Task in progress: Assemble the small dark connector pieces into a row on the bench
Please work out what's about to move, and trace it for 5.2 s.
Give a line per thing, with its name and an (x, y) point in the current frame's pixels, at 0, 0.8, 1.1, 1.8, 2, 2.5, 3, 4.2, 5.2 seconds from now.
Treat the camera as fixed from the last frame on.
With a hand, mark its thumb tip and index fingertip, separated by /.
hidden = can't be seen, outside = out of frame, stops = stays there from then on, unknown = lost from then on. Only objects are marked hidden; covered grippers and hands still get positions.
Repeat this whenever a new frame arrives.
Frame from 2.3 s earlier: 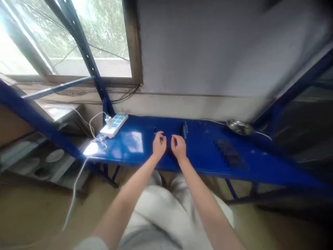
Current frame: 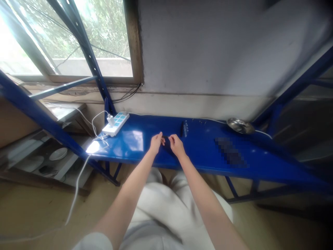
small dark connector piece: (166, 140) (166, 139) (167, 139) (182, 137) (182, 137) (184, 138) (184, 138) (181, 138) (155, 135)
left hand: (162, 132)/(163, 138) (165, 135)/(165, 138) (164, 134)/(166, 138) (166, 137)/(165, 139) (165, 137)/(165, 139) (165, 138)/(165, 139) (166, 138)/(166, 140) (179, 139)/(183, 137) (156, 133)/(156, 133)
right hand: (170, 138)/(169, 139) (169, 138)/(167, 138) (167, 140)/(166, 141) (181, 137)/(182, 139) (181, 138)/(181, 139) (185, 138)/(185, 141) stops

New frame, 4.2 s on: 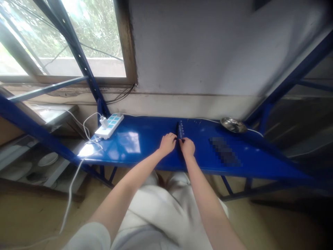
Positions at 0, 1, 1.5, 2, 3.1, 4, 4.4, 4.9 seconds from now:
small dark connector piece: (176, 139) (150, 137) (150, 138) (150, 137) (150, 137) (152, 135) (153, 139) (155, 139)
small translucent insert: (182, 139) (182, 139) (182, 139) (182, 139) (159, 135) stops
left hand: (175, 140)/(178, 138) (151, 135)/(151, 135) (152, 135)/(153, 136) (151, 135)/(151, 135) (150, 135)/(151, 135) (152, 135)/(153, 130) (154, 137)/(159, 133) (155, 139)/(160, 131)
right hand: (181, 139)/(182, 139) (181, 139)/(182, 139) (181, 139)/(182, 139) (181, 139)/(181, 140) (160, 138)/(161, 140) stops

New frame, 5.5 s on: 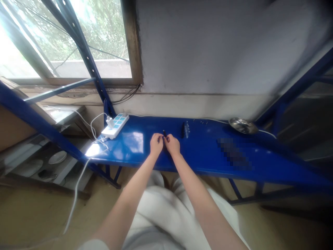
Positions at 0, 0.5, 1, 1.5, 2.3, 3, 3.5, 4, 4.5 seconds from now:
small dark connector piece: (160, 139) (159, 137) (156, 131) (157, 130) stops
left hand: (160, 138)/(164, 137) (164, 137)/(163, 139) (159, 132)/(157, 134) (158, 132)/(157, 133) (160, 132)/(156, 130) (170, 133)/(172, 130) (182, 141)/(186, 134) (179, 142)/(184, 136) (178, 142)/(183, 139)
right hand: (165, 138)/(166, 140) (164, 138)/(164, 138) (167, 138)/(165, 137) (168, 138)/(166, 137) (168, 137)/(166, 136) (183, 133)/(180, 133) (194, 137)/(193, 135) (186, 137)/(188, 138) (187, 137)/(187, 138)

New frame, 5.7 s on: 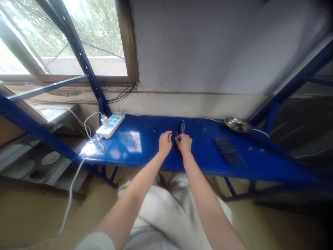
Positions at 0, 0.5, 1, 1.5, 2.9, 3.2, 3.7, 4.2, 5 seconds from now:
small dark connector piece: (170, 136) (173, 139) (175, 138) (173, 138) (158, 128) stops
left hand: (169, 135)/(172, 132) (173, 137)/(178, 131) (174, 137)/(178, 134) (175, 138)/(176, 137) (159, 125)/(159, 125) (159, 125)/(158, 125) (159, 125)/(158, 125) (159, 126)/(158, 126) (167, 123)/(168, 119)

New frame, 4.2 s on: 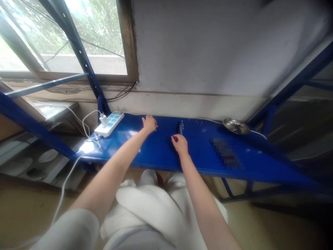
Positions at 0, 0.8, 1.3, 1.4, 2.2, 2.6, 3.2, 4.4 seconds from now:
small dark connector piece: hidden hidden (178, 131) (177, 131) (159, 135) (157, 134) (158, 135) (164, 136)
small translucent insert: hidden hidden hidden hidden (181, 132) (172, 130) (167, 133) (169, 134)
left hand: (158, 126)/(157, 126) (165, 123)/(167, 119) (174, 134)/(179, 130) (176, 133)/(178, 131) (161, 133)/(161, 132) (159, 133)/(160, 131) (160, 133)/(160, 131) (165, 135)/(167, 133)
right hand: (172, 137)/(172, 139) (180, 135)/(178, 137) (181, 138)/(181, 135) (180, 138)/(180, 136) (177, 136)/(179, 132) (175, 137)/(170, 133) (173, 139)/(166, 137) (174, 139)/(168, 134)

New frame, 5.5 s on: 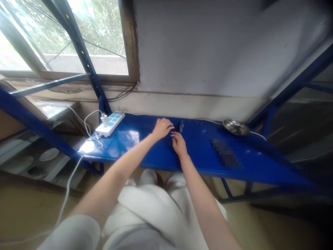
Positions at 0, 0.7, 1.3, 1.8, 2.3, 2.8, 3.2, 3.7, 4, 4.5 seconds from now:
small dark connector piece: (172, 129) (160, 127) stops
small dark connector piece: hidden hidden hidden hidden (179, 128) (171, 132) (159, 136) (160, 136) (159, 136) (157, 135)
small translucent insert: hidden hidden hidden hidden hidden (182, 130) (182, 130) (181, 130) (173, 127) (167, 131)
left hand: (173, 127)/(173, 128) (161, 125)/(161, 125) (160, 125)/(159, 126) (168, 121)/(168, 119) (175, 133)/(180, 126) (172, 134)/(173, 132) (163, 136)/(162, 134) (163, 136)/(163, 135) (161, 134)/(161, 133) (159, 134)/(159, 132)
right hand: (175, 139)/(170, 136) (176, 139)/(172, 136) (176, 139)/(172, 137) (178, 138)/(174, 136) (179, 138)/(176, 137) (180, 138)/(179, 135) (176, 134)/(178, 131) (177, 133)/(179, 131) (174, 133)/(172, 133) (171, 134)/(168, 135)

